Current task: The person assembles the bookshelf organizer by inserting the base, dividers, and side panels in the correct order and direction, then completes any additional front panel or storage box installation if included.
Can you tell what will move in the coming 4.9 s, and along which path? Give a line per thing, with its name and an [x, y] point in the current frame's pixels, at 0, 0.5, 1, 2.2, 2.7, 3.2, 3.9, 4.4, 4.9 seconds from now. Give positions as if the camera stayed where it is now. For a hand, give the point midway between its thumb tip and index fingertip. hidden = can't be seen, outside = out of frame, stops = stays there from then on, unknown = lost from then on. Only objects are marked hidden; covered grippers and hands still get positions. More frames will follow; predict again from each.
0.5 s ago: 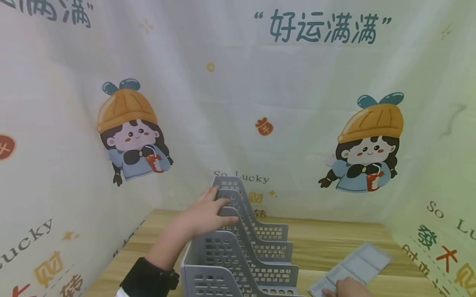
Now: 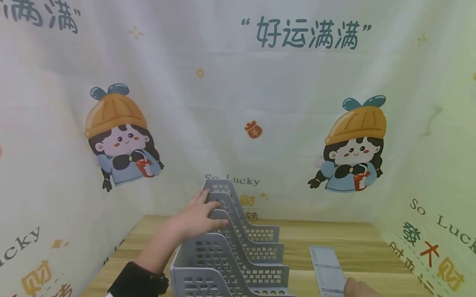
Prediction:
narrow gray front panel: hidden [326, 272] [304, 260] [296, 256] [291, 254] stops

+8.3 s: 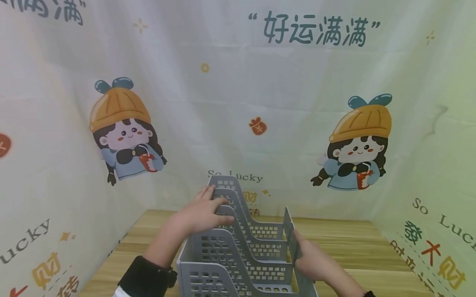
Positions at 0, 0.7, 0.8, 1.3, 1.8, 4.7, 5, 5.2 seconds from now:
gray mesh file organizer with dividers: hidden hidden [232, 246] [232, 246] [232, 247] hidden [267, 237] [268, 229]
narrow gray front panel: [295, 252] [294, 251] [294, 250] [293, 250] [291, 252] hidden [268, 289] [268, 281]
right hand: [289, 239] [280, 238] [280, 238] [279, 238] [276, 237] unknown

